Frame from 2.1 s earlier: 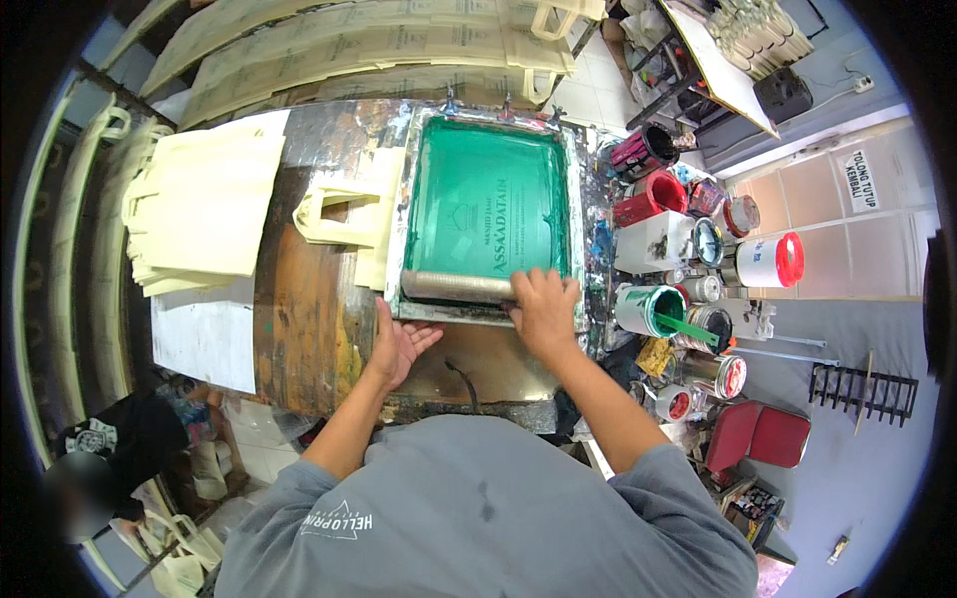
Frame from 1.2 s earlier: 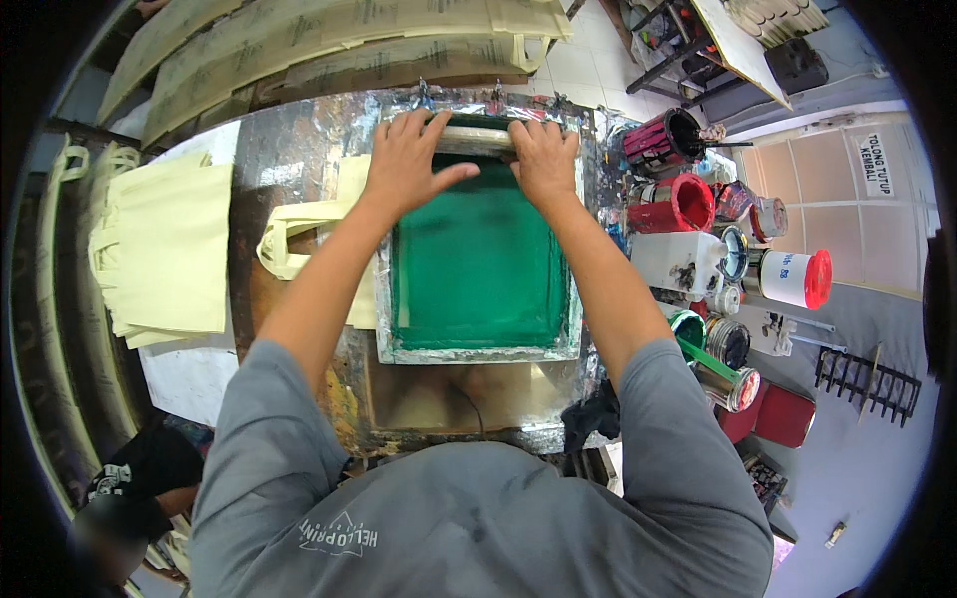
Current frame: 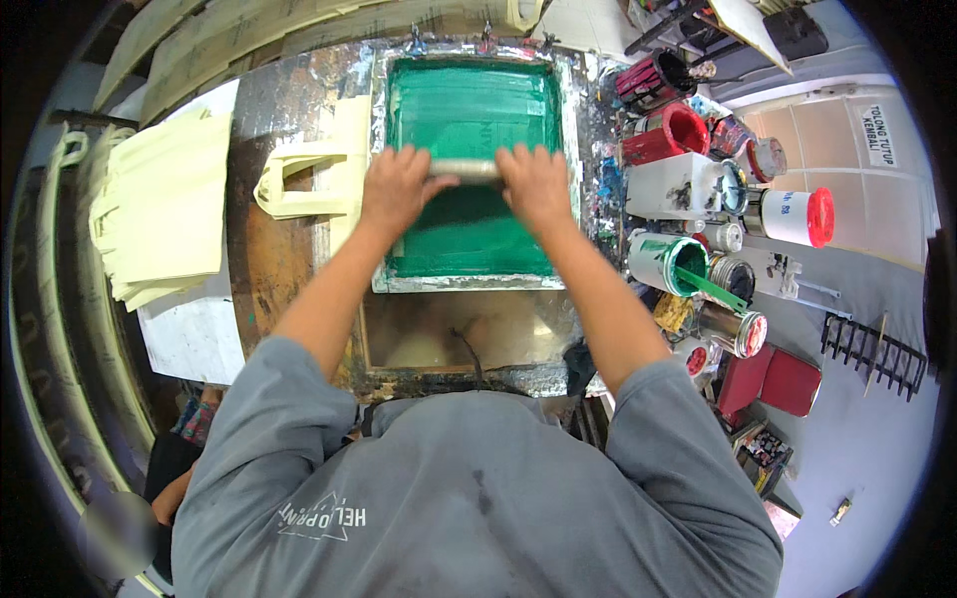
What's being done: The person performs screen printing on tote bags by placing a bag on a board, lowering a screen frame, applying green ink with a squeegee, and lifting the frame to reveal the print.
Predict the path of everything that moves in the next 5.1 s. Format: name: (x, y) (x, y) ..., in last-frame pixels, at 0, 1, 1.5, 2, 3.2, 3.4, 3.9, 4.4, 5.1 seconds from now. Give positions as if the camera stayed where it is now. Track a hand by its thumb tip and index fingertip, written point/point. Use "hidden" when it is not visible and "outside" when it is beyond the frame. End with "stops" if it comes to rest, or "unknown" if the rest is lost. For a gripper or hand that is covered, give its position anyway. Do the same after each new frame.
wooden-handled squeegee: (465, 170) (469, 245) outside (483, 1) outside outside (463, 5) (467, 17) outside
screen printing frame with green ink: (473, 167) (480, 147) (488, 60) (501, 69) (498, 61) (500, 63) (498, 73) (500, 90) (495, 71)
pale yellow tote bag: (350, 176) (350, 176) (473, 138) (473, 154) (212, 394) (212, 394) (212, 394) (212, 394) hidden
pale yellow tote bag: hidden hidden (505, 232) (505, 232) (481, 164) (481, 165) (435, 165) (449, 176) (460, 176)
left hand: (451, 181)/(420, 171) (389, 281)/(356, 244) (400, 210)/(344, 210) (421, 240)/(421, 217) (485, 247)/(498, 222) (473, 243)/(483, 226) (405, 242)/(418, 221) (448, 252)/(465, 224) (521, 122)/(508, 84)
right hand: (508, 187)/(501, 160) (489, 264)/(530, 231) outside/(582, 6) outside/(581, 8) outside outside outside (503, 9)/(572, 11) outside

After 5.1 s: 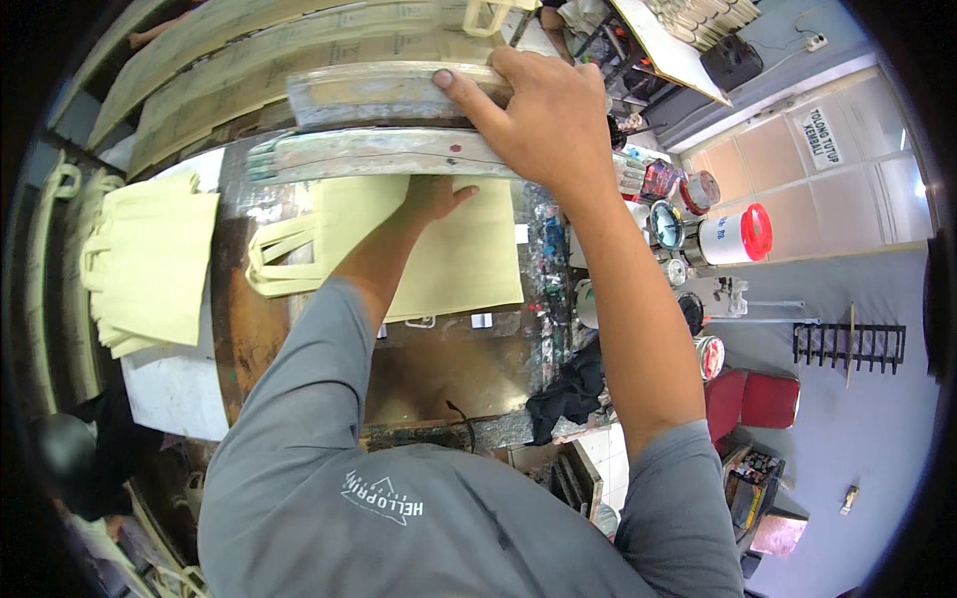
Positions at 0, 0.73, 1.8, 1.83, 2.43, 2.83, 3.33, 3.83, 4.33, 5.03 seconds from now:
wooden-handled squeegee: (411, 94) (406, 96) (416, 96) (419, 95) (424, 129) (425, 170) (428, 322) (422, 164) (421, 148) (421, 285)
screen printing frame with green ink: (441, 155) (427, 157) (446, 157) (451, 156) (433, 192) (420, 225) (426, 232) stops
pale yellow tote bag: (422, 247) (416, 251) (416, 246) (419, 243) (421, 241) (329, 248) stops
left hand: (474, 196)/(463, 160) (480, 187)/(470, 157) (350, 323)/(353, 303) (350, 324)/(354, 302) (370, 322)/(341, 265) (291, 283)/(331, 233) (323, 332)/(377, 331) (343, 322)/(390, 359) (421, 156)/(388, 147) (416, 301)/(383, 288)
right hand: (447, 88)/(505, 86) (431, 80)/(492, 95) (456, 74)/(505, 72) (454, 78)/(504, 71) (449, 127)/(501, 121) (453, 193)/(487, 157) (473, 334)/(466, 314) (458, 182)/(453, 151) (456, 169)/(454, 143) (460, 303)/(453, 276)

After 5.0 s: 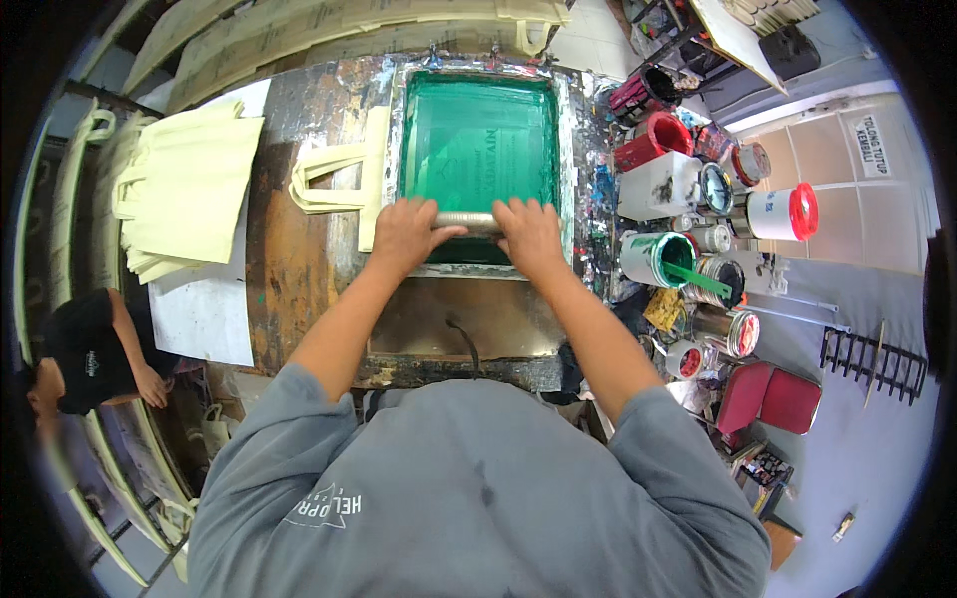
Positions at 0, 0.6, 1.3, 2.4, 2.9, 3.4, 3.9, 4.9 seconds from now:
wooden-handled squeegee: (465, 221) (469, 237) (484, 57) (477, 21) (472, 108) (472, 243) (471, 108) (466, 225)
screen printing frame with green ink: (480, 164) (483, 158) (498, 109) (489, 77) (477, 157) stops
pale yellow tote bag: (374, 176) (374, 176) (459, 163) (260, 209) (260, 209) (260, 209) (260, 209) hidden
pale yellow tote bag: hidden hidden (473, 258) (466, 186) (375, 182) stops
left hand: (458, 237)/(426, 222) (400, 268)/(367, 236) (363, 210)/(351, 216) (511, 293)/(501, 234) (286, 204)/(356, 161) (349, 256)/(400, 258) (375, 253)/(413, 287) (461, 240)/(427, 220)
right hand: (502, 243)/(499, 215) (496, 256)/(523, 227) (503, 52)/(560, 59) outside (509, 136)/(543, 101) (513, 270)/(511, 242) (503, 127)/(502, 99) (504, 246)/(497, 218)

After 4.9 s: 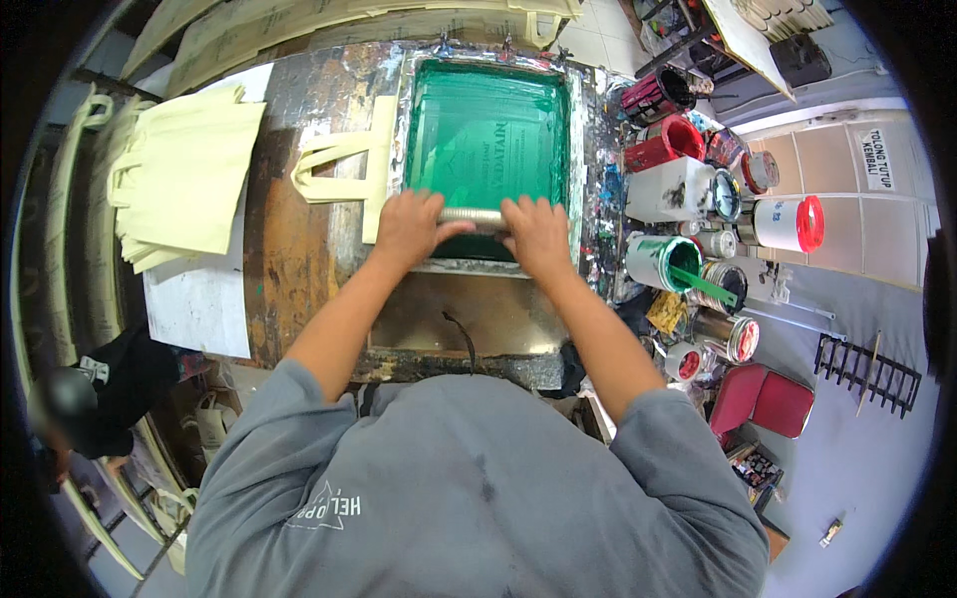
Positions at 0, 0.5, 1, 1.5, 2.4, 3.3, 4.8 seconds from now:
wooden-handled squeegee: (473, 218) (471, 244) (493, 43) (514, 24) outside (477, 235) (475, 207)
screen printing frame with green ink: (487, 155) (489, 166) (514, 103) (528, 82) (519, 57) (492, 161) (488, 162)
pale yellow tote bag: (380, 169) (380, 169) (474, 167) (472, 159) (237, 217) (237, 217) hidden
pale yellow tote bag: hidden hidden (490, 246) (490, 246) (471, 178) (383, 172) (383, 172)
left hand: (468, 234)/(433, 212) (407, 283)/(380, 243) (396, 215)/(356, 211) (355, 162)/(344, 169) (516, 291)/(508, 228) (348, 248)/(402, 249) (472, 218)/(435, 205)
right hand: (511, 241)/(505, 213) (515, 264)/(513, 233) (525, 42)/(581, 35) (537, 34)/(587, 32) outside (521, 256)/(520, 224) (512, 225)/(508, 201)

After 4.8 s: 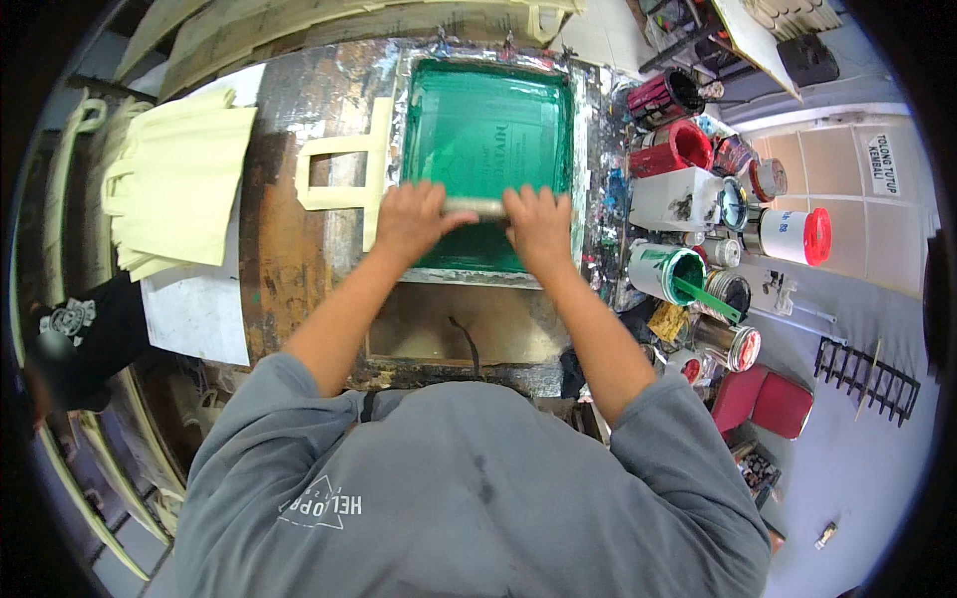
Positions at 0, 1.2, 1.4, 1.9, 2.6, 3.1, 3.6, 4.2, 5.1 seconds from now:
wooden-handled squeegee: (474, 209) (500, 42) (495, 53) (507, 29) (513, 2) (479, 189) (475, 194) (483, 73) (472, 246)
screen printing frame with green ink: (487, 161) (499, 98) (499, 108) (516, 81) (526, 57) (490, 151) (484, 157) stops
pale yellow tote bag: (378, 172) (469, 173) (453, 184) (273, 217) (123, 530) (123, 530) (123, 530) (123, 530) hidden
pale yellow tote bag: hidden (476, 242) (476, 242) (476, 242) (474, 176) (375, 175) stops
left hand: (470, 221)/(432, 208) (391, 215)/(358, 214) (357, 202)/(346, 207) (162, 229)/(159, 224) (524, 301)/(515, 234) (317, 245)/(385, 233) (347, 258)/(392, 253) (481, 88)/(450, 44) (420, 266)/(380, 223)
right hand: (512, 227)/(508, 203) (540, 52)/(601, 55) (528, 61)/(592, 67) (540, 33)/(602, 46) outside/(610, 17) (527, 216)/(531, 176) (523, 208)/(515, 191) (520, 98)/(518, 70) (515, 260)/(506, 237)

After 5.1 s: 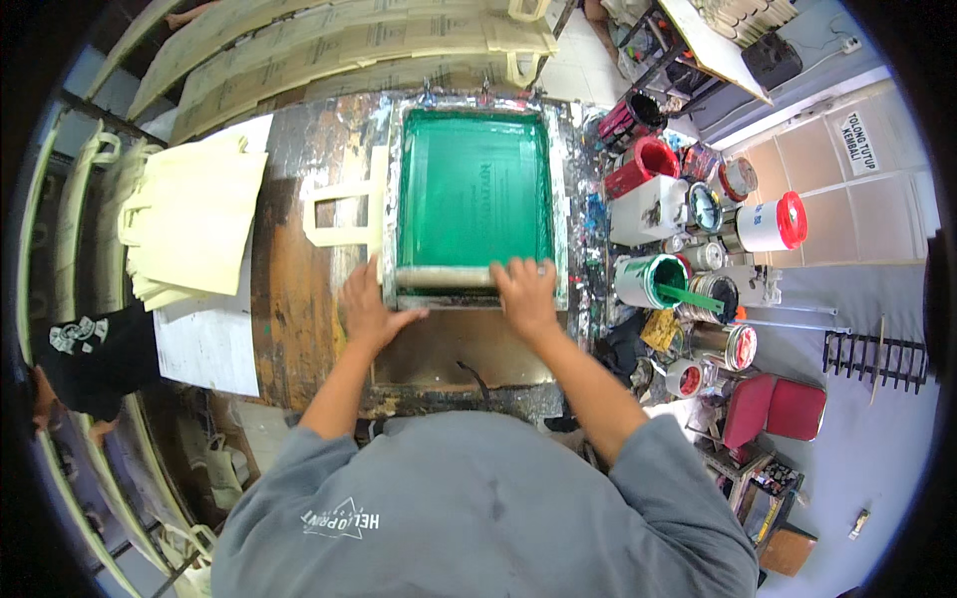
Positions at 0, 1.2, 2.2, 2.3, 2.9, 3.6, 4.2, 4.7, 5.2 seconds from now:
wooden-handled squeegee: (465, 277) (474, 72) (467, 68) (471, 64) (466, 76) (464, 57) (459, 66) (470, 238) (462, 180)
screen printing frame with green ink: (476, 197) (490, 111) (461, 115) (464, 111) (481, 133) (487, 110) (474, 115) (475, 192) (472, 201)
pale yellow tote bag: (377, 214) (425, 217) (241, 333) (241, 333) (241, 333) (241, 333) hidden hidden hidden
pale yellow tote bag: (199, 220) (199, 220) (206, 216) (220, 210) (456, 225) (466, 218) (374, 213) stops
left hand: (419, 298)/(381, 259) (323, 230)/(313, 216) (261, 215)/(261, 212) (278, 209)/(277, 206) (556, 215)/(543, 204) (483, 198)/(491, 134) (448, 184)/(423, 140) (344, 278)/(394, 277) (355, 291)/(404, 295)
right hand: (506, 287)/(495, 265) (502, 76)/(556, 78) (501, 72)/(558, 78) (501, 69)/(559, 76) (487, 81)/(549, 84) (497, 53)/(554, 72) (499, 69)/(557, 80) (512, 262)/(513, 223) (499, 193)/(498, 173)

